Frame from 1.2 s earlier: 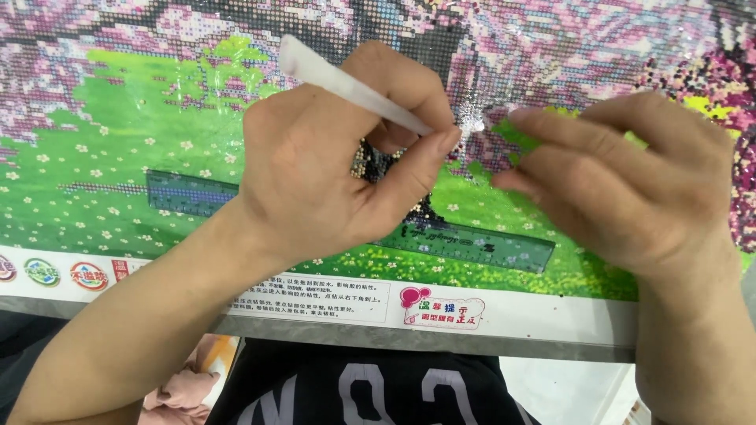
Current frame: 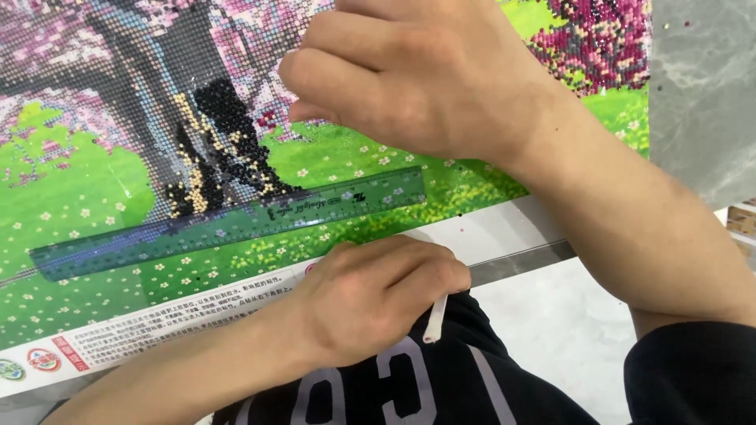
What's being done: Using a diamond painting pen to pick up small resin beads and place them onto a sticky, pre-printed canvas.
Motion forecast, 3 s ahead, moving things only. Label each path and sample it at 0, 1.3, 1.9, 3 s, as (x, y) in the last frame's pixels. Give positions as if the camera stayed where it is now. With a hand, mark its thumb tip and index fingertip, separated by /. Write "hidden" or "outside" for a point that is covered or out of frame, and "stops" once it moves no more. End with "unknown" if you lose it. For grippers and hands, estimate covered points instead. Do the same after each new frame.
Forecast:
white diamond painting pen: (438, 312) (457, 315) (357, 273) hidden
left hand: (429, 275)/(458, 276) (439, 275)/(472, 283) (401, 263)/(400, 261) outside
right hand: (273, 108)/(340, 80) (270, 109)/(338, 82) (276, 60)/(312, 55) (235, 286)/(259, 259)

